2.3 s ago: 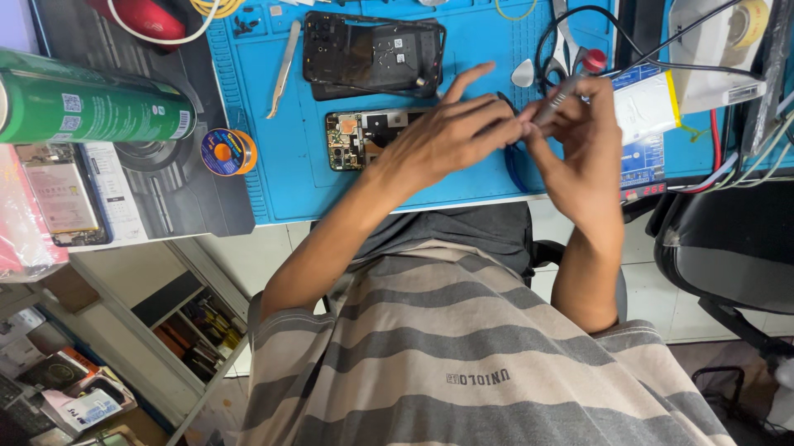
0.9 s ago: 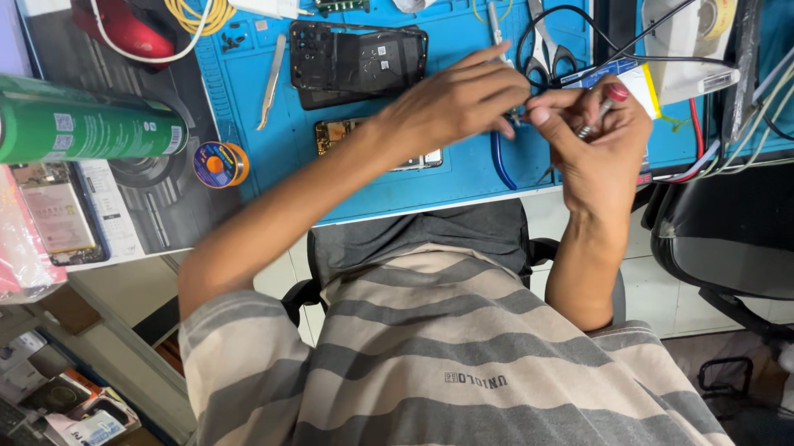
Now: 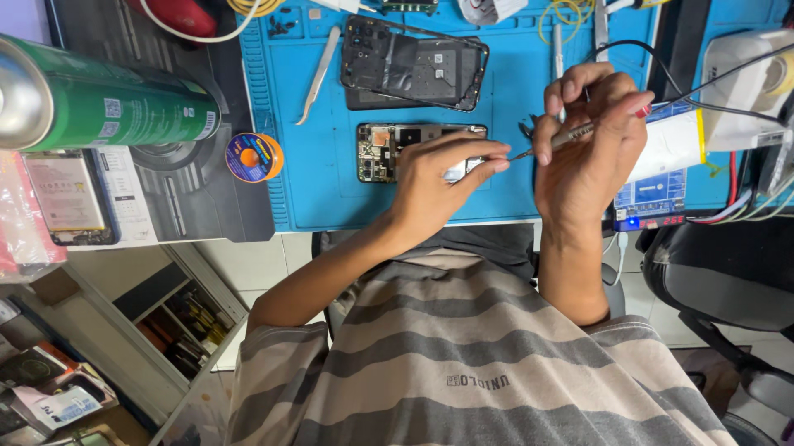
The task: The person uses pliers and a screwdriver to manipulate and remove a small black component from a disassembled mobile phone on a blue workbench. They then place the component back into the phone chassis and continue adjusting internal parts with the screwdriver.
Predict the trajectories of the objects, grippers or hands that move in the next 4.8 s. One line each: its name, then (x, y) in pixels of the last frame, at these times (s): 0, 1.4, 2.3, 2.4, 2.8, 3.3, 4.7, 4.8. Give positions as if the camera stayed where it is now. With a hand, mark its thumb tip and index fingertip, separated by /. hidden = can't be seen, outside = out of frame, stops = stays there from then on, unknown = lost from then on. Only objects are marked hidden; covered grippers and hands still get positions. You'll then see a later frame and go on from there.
silver precision screwdriver with red cap: (578, 133) (518, 90) (562, 129) (566, 133) (558, 153) (552, 161) (541, 152) (536, 150)
left hand: (503, 166)/(502, 147) (435, 126)/(433, 83) (457, 144)/(453, 127) (460, 150)/(452, 133) (464, 163)/(452, 144) (456, 157)/(449, 140) (441, 162)/(445, 152) (454, 183)/(460, 176)
right hand: (653, 98)/(589, 124) (531, 71)/(511, 88) (580, 123)/(553, 127) (586, 129)/(558, 130) (571, 159)/(557, 142) (551, 164)/(543, 148) (523, 143)/(524, 146) (514, 140)/(516, 145)

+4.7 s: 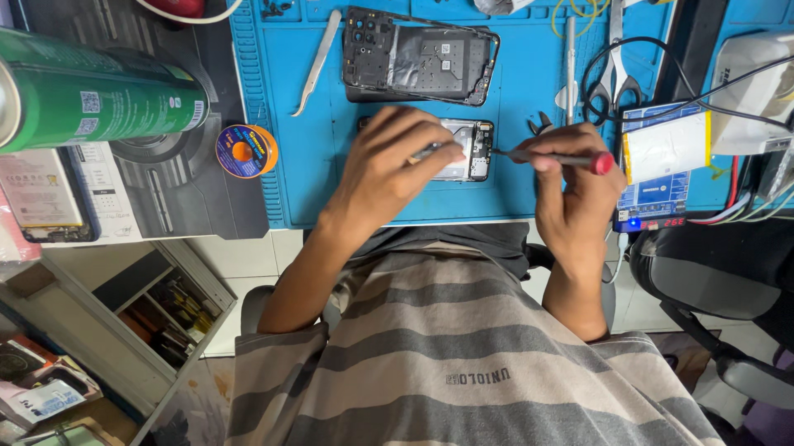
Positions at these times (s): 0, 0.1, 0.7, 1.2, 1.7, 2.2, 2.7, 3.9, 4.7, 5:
silver precision screwdriver with red cap: (555, 157) (550, 155) (548, 148) (547, 146) (536, 148) (547, 140) (551, 144) (551, 142) (550, 139) (550, 146)
left hand: (449, 163)/(454, 153) (460, 184)/(467, 177) (462, 195)/(467, 186) (465, 188)/(475, 177) (466, 186)/(479, 171) (474, 182)/(481, 164) (474, 181)/(480, 165) (475, 182)/(481, 168) stops
right hand: (537, 148)/(536, 150) (527, 144)/(528, 149) (528, 135)/(531, 138) (528, 136)/(529, 136) (513, 140)/(520, 140) (530, 133)/(525, 135) (549, 127)/(537, 128) (553, 123)/(537, 129) (550, 117)/(537, 127) (547, 115)/(534, 125)

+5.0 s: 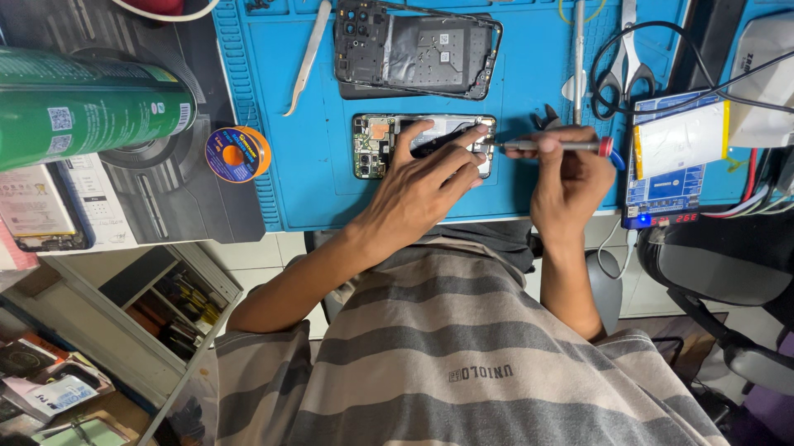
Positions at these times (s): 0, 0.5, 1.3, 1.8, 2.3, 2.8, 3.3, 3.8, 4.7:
silver precision screwdriver with red cap: (551, 146) (522, 154) (506, 147) (507, 148) (512, 146) (516, 146) (510, 145) (605, 139) (519, 152)
opened phone chassis with exposed circuit board: (423, 146) (422, 146) (421, 145) (421, 146) (423, 145) (423, 145) (424, 147) (426, 152) (453, 261)
left hand: (476, 186)/(476, 172) (477, 184)/(474, 168) (476, 184)/(474, 170) (475, 184)/(472, 171) (476, 183)/(474, 168) (468, 178)/(461, 173) (401, 150)/(389, 141) (413, 140)/(400, 130) (323, 328)/(337, 290)
right hand: (548, 114)/(535, 123) (496, 151)/(514, 138) (496, 140)/(512, 122) (500, 151)/(519, 133) (490, 162)/(512, 141) (513, 146)/(525, 128) (513, 148)/(516, 136) (599, 140)/(652, 102) (529, 179)/(513, 164)

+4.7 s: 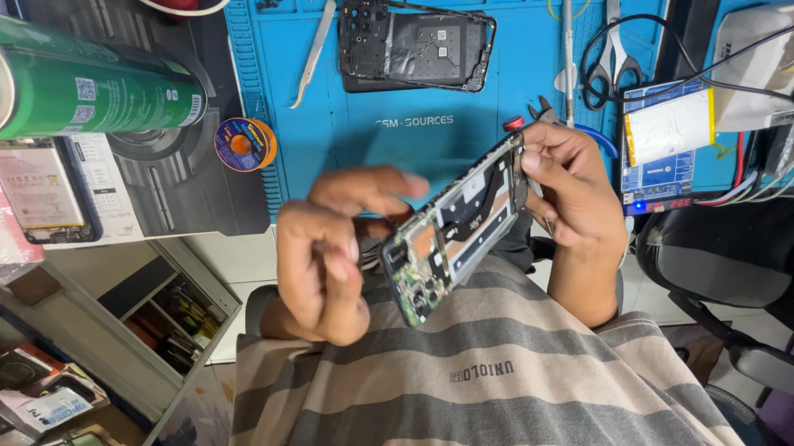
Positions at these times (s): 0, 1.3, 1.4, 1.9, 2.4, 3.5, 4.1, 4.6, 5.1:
silver precision screwdriver with red cap: (517, 131) (583, 227) (585, 225) (573, 187) (574, 157) (492, 143) (546, 140) (620, 190) (603, 187)
opened phone chassis with exposed circuit board: (459, 223) (421, 194) (422, 192) (426, 185) (437, 186) (442, 229) (458, 228) (422, 210) (424, 214)
left hand: (341, 257)/(352, 232) (355, 79)/(351, 139) (356, 82)/(354, 139) (333, 104)/(344, 159) (329, 129)/(351, 165) (381, 264)/(397, 247) (342, 287)/(396, 272) (337, 245)/(360, 222) (356, 258)/(360, 223)
right hand: (528, 156)/(512, 144) (498, 236)/(532, 220) (503, 234)/(536, 220) (523, 214)/(543, 186) (539, 182)/(540, 165) (514, 158)/(481, 156) (527, 150)/(525, 120) (640, 189)/(735, 168) (622, 196)/(709, 178)

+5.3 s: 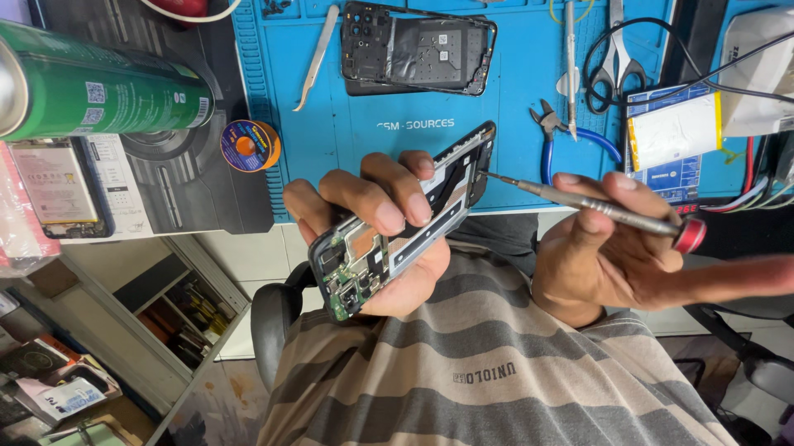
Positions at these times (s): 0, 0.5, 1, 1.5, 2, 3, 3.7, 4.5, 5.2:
silver precision screwdriver with red cap: (593, 204) (567, 194) (580, 209) (583, 209) (585, 204) (548, 155) (524, 167) (523, 168) (530, 160)
opened phone chassis with exposed circuit board: (412, 219) (399, 193) (412, 189) (415, 187) (415, 185) (410, 185) (441, 204) stops
left hand: (327, 244)/(348, 226) (313, 239)/(342, 187) (322, 212)/(357, 176) (318, 211)/(360, 166) (319, 214)/(360, 161) (317, 200)/(360, 186) (352, 256)/(387, 237) (348, 262)/(386, 242) (346, 245)/(384, 231)
right hand: (599, 215)/(722, 247) (602, 229)/(681, 206) (607, 265)/(705, 225) (619, 259)/(705, 224) (638, 236)/(725, 208) (502, 167)/(517, 142) (474, 168)/(484, 142) (475, 166)/(485, 143) (482, 150)/(490, 143)

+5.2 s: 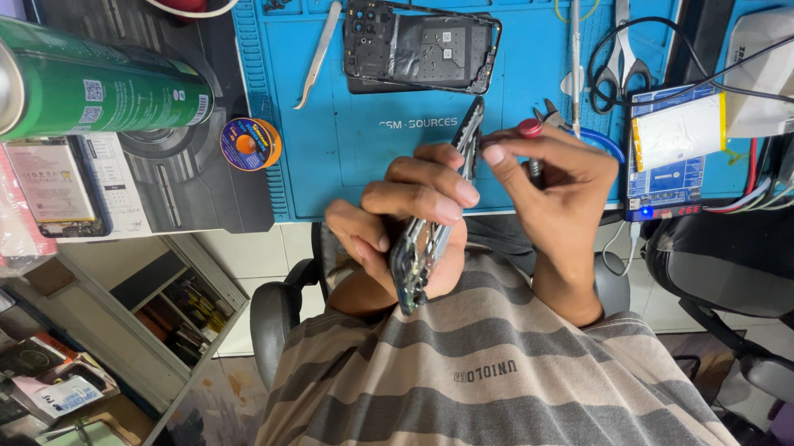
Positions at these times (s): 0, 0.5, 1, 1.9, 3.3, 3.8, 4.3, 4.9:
silver precision screwdriver with red cap: (533, 159) (522, 130) (526, 134) (537, 155) (592, 184) (591, 173) (540, 161) (529, 206)
opened phone chassis with exposed circuit board: (439, 202) (439, 198) (432, 193) (423, 181) (455, 236) (457, 175) (397, 209) (412, 253)
left hand: (349, 245)/(387, 231) (338, 216)/(385, 205) (332, 203)/(374, 198) (320, 207)/(366, 172) (454, 239)/(480, 181) (452, 220)/(439, 181) (349, 221)/(390, 173) (352, 277)/(387, 223)
right hand: (485, 149)/(493, 142) (500, 138)/(533, 142) (497, 138)/(546, 146) (496, 163)/(555, 169) (566, 182)/(597, 192) (560, 192)/(606, 192) (499, 177)/(531, 176) (471, 207)/(493, 178)

